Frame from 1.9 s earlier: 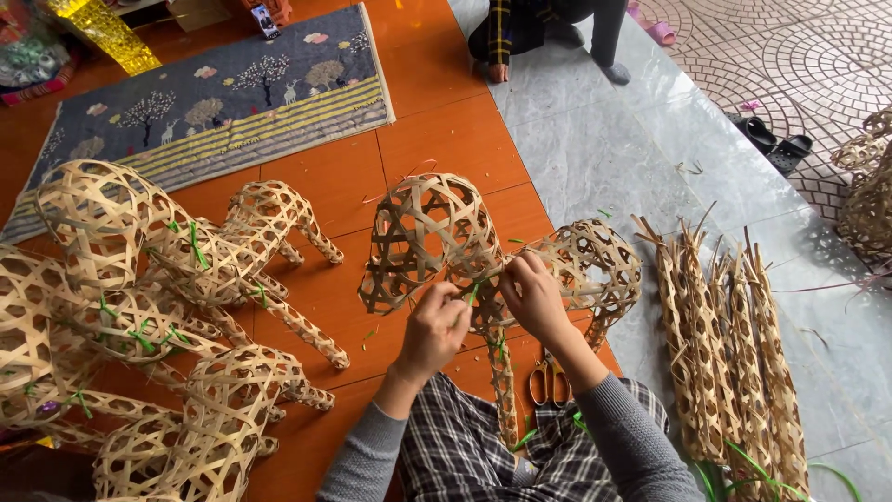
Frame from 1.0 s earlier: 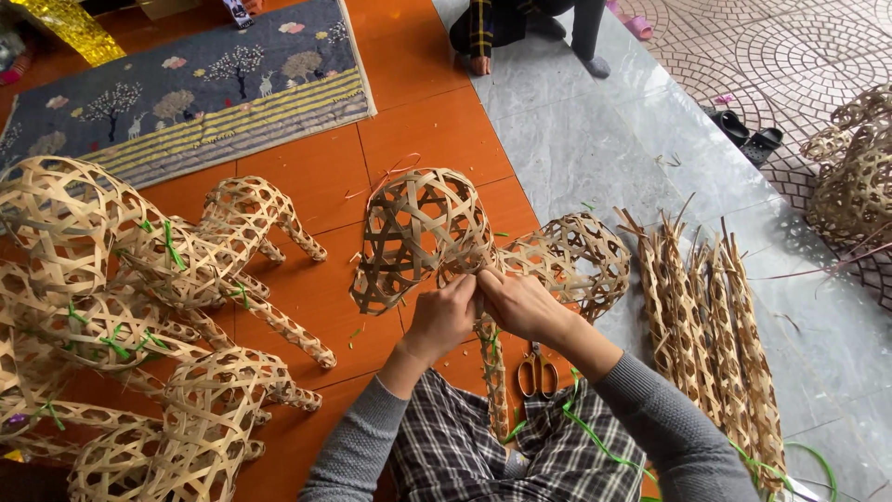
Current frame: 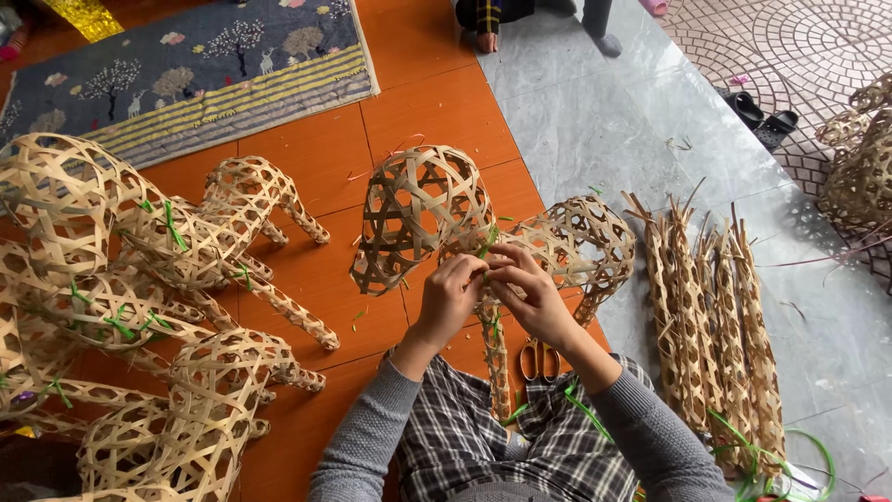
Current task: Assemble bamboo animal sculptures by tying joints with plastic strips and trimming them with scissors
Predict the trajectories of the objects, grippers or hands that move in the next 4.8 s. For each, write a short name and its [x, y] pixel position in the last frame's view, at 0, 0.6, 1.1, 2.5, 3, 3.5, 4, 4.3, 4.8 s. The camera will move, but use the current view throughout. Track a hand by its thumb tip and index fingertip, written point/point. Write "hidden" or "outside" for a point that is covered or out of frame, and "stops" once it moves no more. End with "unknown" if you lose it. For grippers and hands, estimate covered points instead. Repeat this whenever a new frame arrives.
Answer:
small woven bamboo horse: [502, 247] [496, 245] [494, 247] [499, 249] [503, 252] [479, 259] [475, 198] [494, 205] [504, 206]
left hand: [484, 274]/[489, 270] [474, 270]/[477, 269] [478, 265]/[485, 269] [476, 281]/[478, 277] [479, 286]/[474, 294] [448, 272]/[446, 279] [427, 285]/[429, 276] [467, 378]/[463, 382] [470, 378]/[470, 376]
right hand: [491, 284]/[486, 283] [498, 255]/[497, 260] [489, 266]/[484, 262] [484, 271]/[485, 268] [503, 266]/[501, 265] [491, 355]/[495, 341] [480, 326]/[490, 318] [490, 290]/[504, 274] [675, 348]/[690, 342]

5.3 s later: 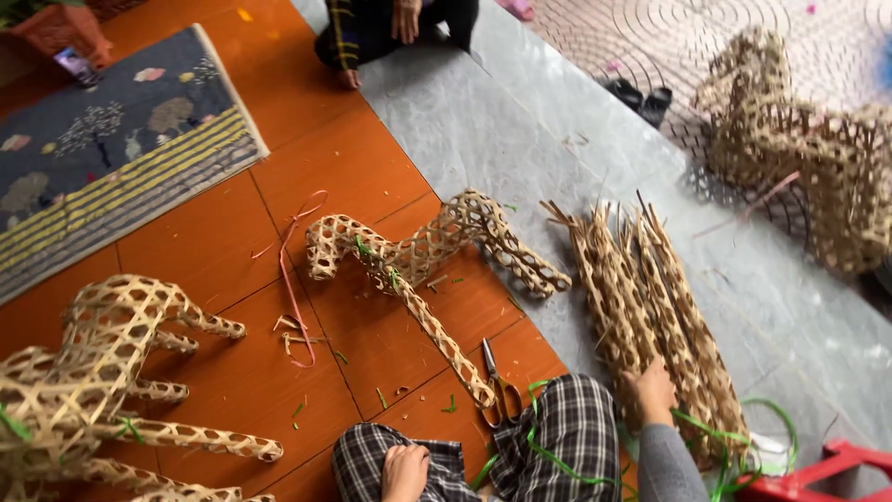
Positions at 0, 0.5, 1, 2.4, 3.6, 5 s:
woven bamboo leg tube: hidden [634, 332] [622, 332] outside outside outside
long green plastic strip: [546, 455] [546, 455] [546, 455] [546, 455] [533, 412] outside
left hand: [430, 457]/[430, 458] [432, 472]/[434, 471] [429, 465]/[435, 469] outside/[334, 482] [386, 485]/[387, 445] outside/[426, 463]
right hand: [625, 373]/[653, 363] [640, 382]/[648, 382] [626, 395]/[611, 392] outside [517, 452]/[531, 428] outside

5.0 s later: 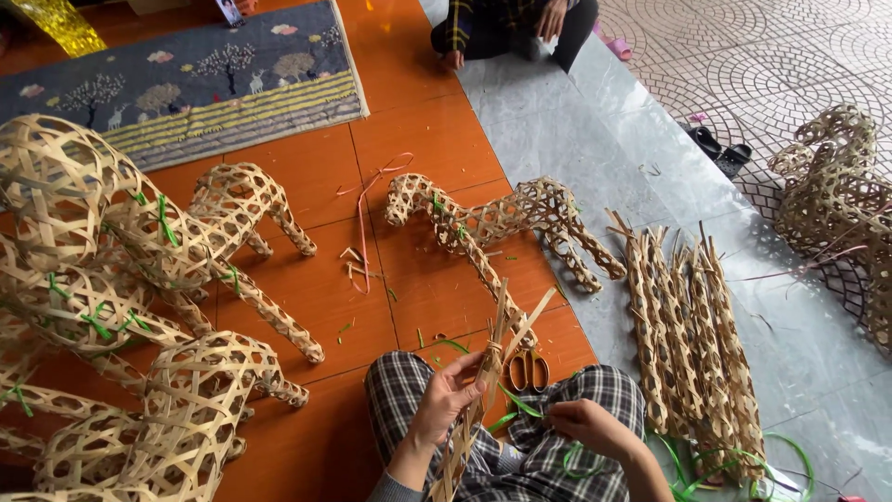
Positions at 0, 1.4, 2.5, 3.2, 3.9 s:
woven bamboo leg tube: [470, 418] [466, 431] [479, 437] [475, 423] [471, 421]
long green plastic strip: [527, 407] [532, 409] [501, 404] [488, 422] [449, 426]
left hand: [484, 386]/[486, 355] [458, 382]/[468, 381] [502, 405]/[508, 402] [493, 400]/[501, 394] [493, 405]/[490, 404]
right hand: [548, 424]/[554, 436] [613, 443]/[610, 441] [508, 419]/[502, 412] [511, 387]/[492, 377] [497, 405]/[496, 410]

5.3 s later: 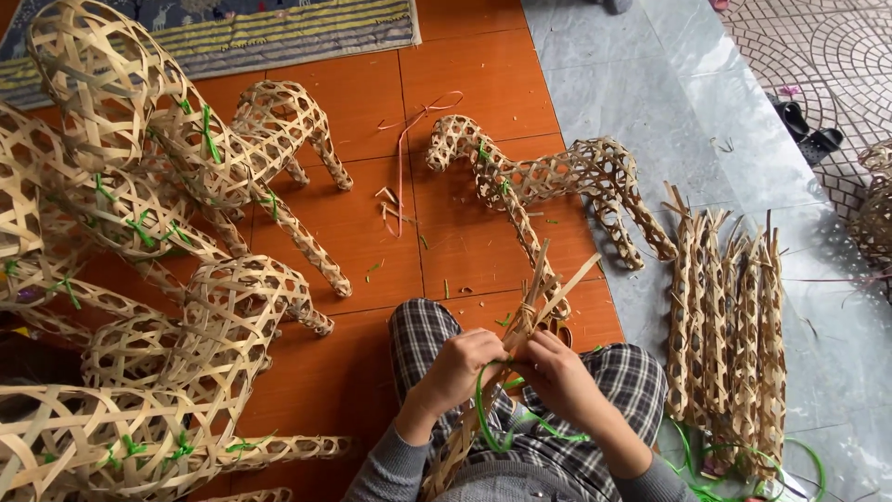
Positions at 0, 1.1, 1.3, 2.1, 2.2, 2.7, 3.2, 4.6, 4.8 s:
woven bamboo leg tube: [484, 397] [483, 395] [480, 405] [483, 389] [484, 389] [479, 390] [479, 382] [463, 392] [444, 378]
long green plastic strip: [482, 404] [466, 384] [496, 380] [560, 372] [561, 365] [572, 392] [561, 384] [562, 365] [531, 369]
left hand: [511, 366]/[507, 362] [498, 344]/[494, 360] [502, 354]/[506, 362] [508, 356]/[516, 350] [509, 358]/[516, 354] [504, 359]/[514, 354] [501, 342]/[505, 330] [489, 330]/[501, 346] [468, 321]/[479, 325]
right hand: [515, 365]/[526, 367] [524, 345]/[531, 356] [508, 359]/[508, 359] [513, 357]/[517, 365] [512, 355]/[518, 365] [507, 357]/[505, 342] [497, 354]/[498, 350] [512, 348]/[507, 329] [505, 388]/[490, 386]

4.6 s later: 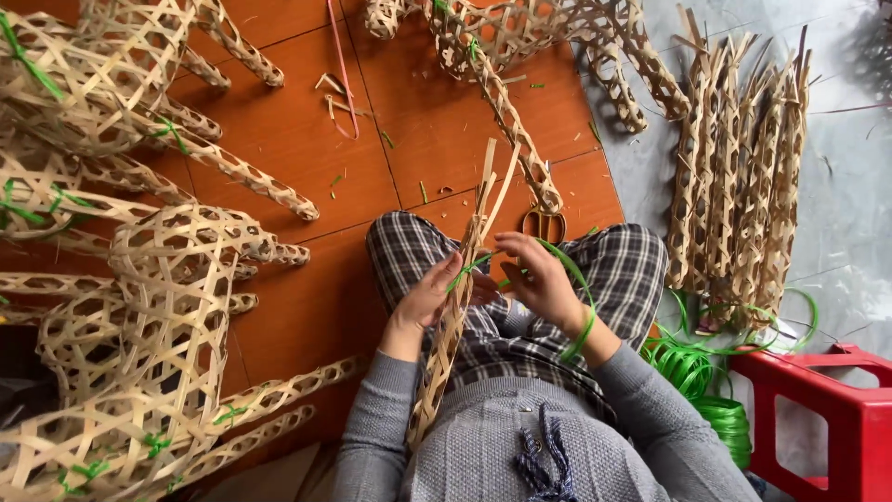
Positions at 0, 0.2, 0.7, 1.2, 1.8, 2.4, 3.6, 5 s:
woven bamboo leg tube: [450, 321] [429, 305] [407, 268] [398, 276] [427, 313] [421, 303] [425, 324] [448, 271]
scissors with brown handles: [542, 218] [542, 218] [543, 208] [542, 287] [483, 308] [530, 236] [533, 245] [533, 245]
long green plastic strip: [557, 257] [525, 263] [484, 222] [480, 249] [472, 260] [499, 272] [557, 278] [505, 231]
left hand: [470, 251]/[486, 261] [445, 240]/[459, 239] [413, 221]/[428, 211] [408, 229]/[403, 245] [447, 263]/[447, 272] [432, 263]/[439, 264] [441, 273]/[454, 237] [455, 224]/[461, 217]
right hand: [499, 264]/[491, 246] [497, 300]/[481, 300] [535, 228]/[543, 208] [544, 299]/[530, 302] [514, 267]/[461, 303] [517, 236]/[527, 225] [491, 258]/[481, 277] [466, 237]/[472, 248]

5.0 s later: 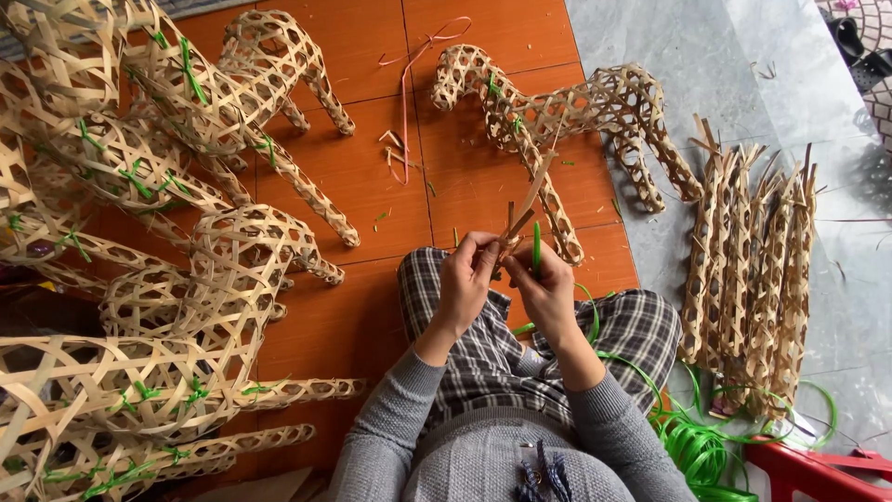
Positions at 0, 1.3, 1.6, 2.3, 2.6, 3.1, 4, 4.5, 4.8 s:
woven bamboo leg tube: [484, 286] [475, 289] [484, 306] [467, 352] [468, 304] [481, 284] [488, 298] [454, 359] [438, 356]
long green plastic strip: [538, 258] [552, 250] [555, 264] [586, 310] [594, 279] [554, 298] [624, 286] [605, 296] [700, 319]
left hand: [496, 247]/[500, 243] [488, 238]/[499, 244] [510, 263]/[513, 253] [534, 322]/[533, 340] [500, 274]/[503, 276] [510, 245]/[514, 231] [522, 267]/[524, 260] [555, 307]/[550, 310] [526, 304]/[528, 313]
right hand: [503, 258]/[508, 269] [516, 270]/[514, 254] [522, 259]/[523, 266] [504, 287]/[506, 277] [510, 284]/[514, 290] [536, 297]/[537, 294] [537, 306]/[534, 309] [552, 275]/[553, 283] [603, 259]/[611, 218]

